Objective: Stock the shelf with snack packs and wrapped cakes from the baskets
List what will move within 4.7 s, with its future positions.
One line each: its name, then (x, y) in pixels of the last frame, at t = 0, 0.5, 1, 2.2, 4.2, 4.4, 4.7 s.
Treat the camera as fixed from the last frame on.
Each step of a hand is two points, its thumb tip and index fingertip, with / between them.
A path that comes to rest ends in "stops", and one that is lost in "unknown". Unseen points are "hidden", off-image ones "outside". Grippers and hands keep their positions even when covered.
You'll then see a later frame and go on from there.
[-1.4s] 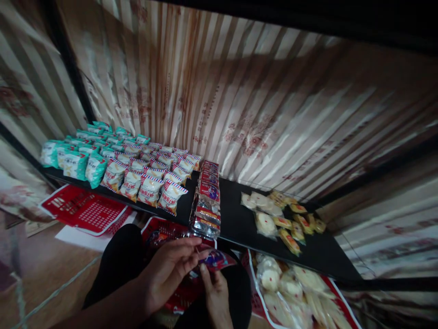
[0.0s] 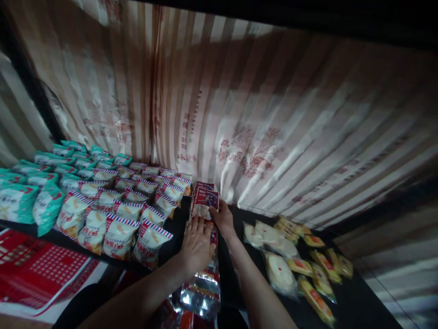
red and silver snack pack: (205, 203) (203, 201) (204, 203) (204, 193) stops
left hand: (216, 245)/(212, 223) (213, 242)/(209, 224) (215, 239)/(211, 223) (210, 219)/(206, 205) unknown
right hand: (212, 206)/(217, 200) (208, 207)/(209, 203) (215, 211)/(215, 206) (209, 202)/(204, 198) outside outside outside

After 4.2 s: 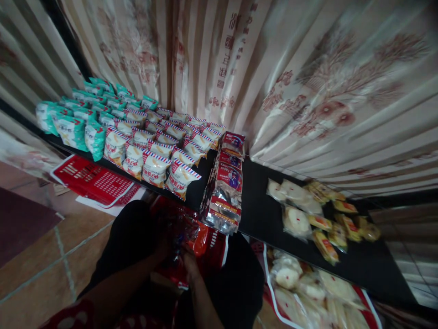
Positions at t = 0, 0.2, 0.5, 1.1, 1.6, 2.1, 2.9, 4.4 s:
red and silver snack pack: (179, 243) (180, 245) (179, 252) (183, 258) (217, 265) (250, 220) (238, 151) (235, 145)
right hand: (180, 247)/(180, 246) (184, 245)/(184, 243) (187, 247)/(185, 241) (190, 264)/(191, 260) (214, 276)/(208, 268) (262, 238)/(253, 225) (249, 155)/(245, 153) (234, 143)/(238, 143)

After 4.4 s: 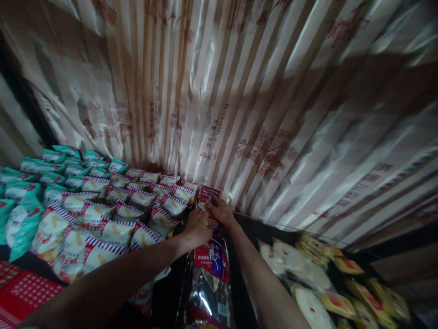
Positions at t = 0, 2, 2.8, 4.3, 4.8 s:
row of red and silver snack packs: (209, 270) (209, 270) (209, 270) (198, 281) (199, 274)
right hand: (207, 201)/(212, 199) outside (249, 259)/(239, 244) (235, 244)/(222, 231) (229, 226)/(217, 219)

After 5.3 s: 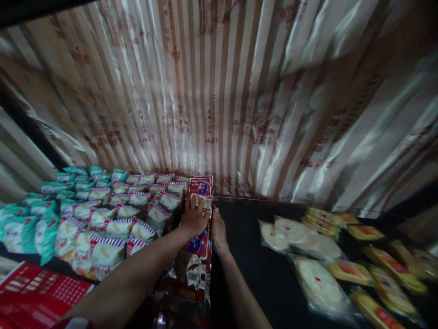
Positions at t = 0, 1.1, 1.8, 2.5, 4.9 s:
red and silver snack pack: (200, 193) (196, 193) (194, 193) (193, 191) (181, 194)
row of red and silver snack packs: (192, 255) (190, 256) (186, 262) (187, 256) (176, 243)
left hand: (208, 210)/(202, 199) (203, 209)/(198, 198) (202, 210)/(196, 198) (200, 210)/(195, 197) (194, 256)/(199, 230)
right hand: (217, 207)/(211, 203) (210, 209)/(205, 203) (207, 229)/(205, 221) (212, 227)/(208, 220) unknown

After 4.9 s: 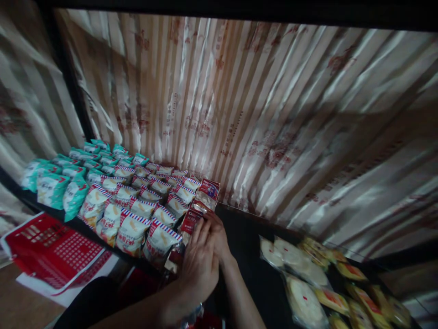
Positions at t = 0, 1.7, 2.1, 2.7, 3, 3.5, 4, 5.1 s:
row of red and silver snack packs: (188, 236) (187, 229) (188, 228) (189, 232) (184, 249) stops
left hand: (212, 251)/(218, 231) (199, 258)/(200, 240) (198, 257)/(199, 239) (199, 260)/(200, 239) (203, 286)/(211, 269) outside outside outside

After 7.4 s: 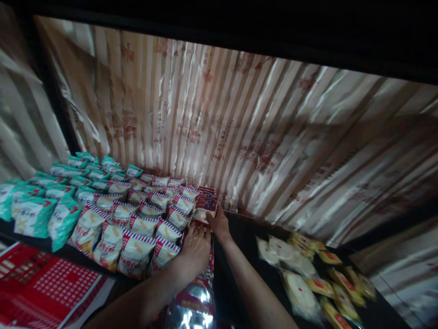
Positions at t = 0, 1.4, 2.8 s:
left hand: (209, 249)/(208, 228) outside unknown
right hand: (210, 213)/(215, 205) (235, 294)/(233, 281) unknown

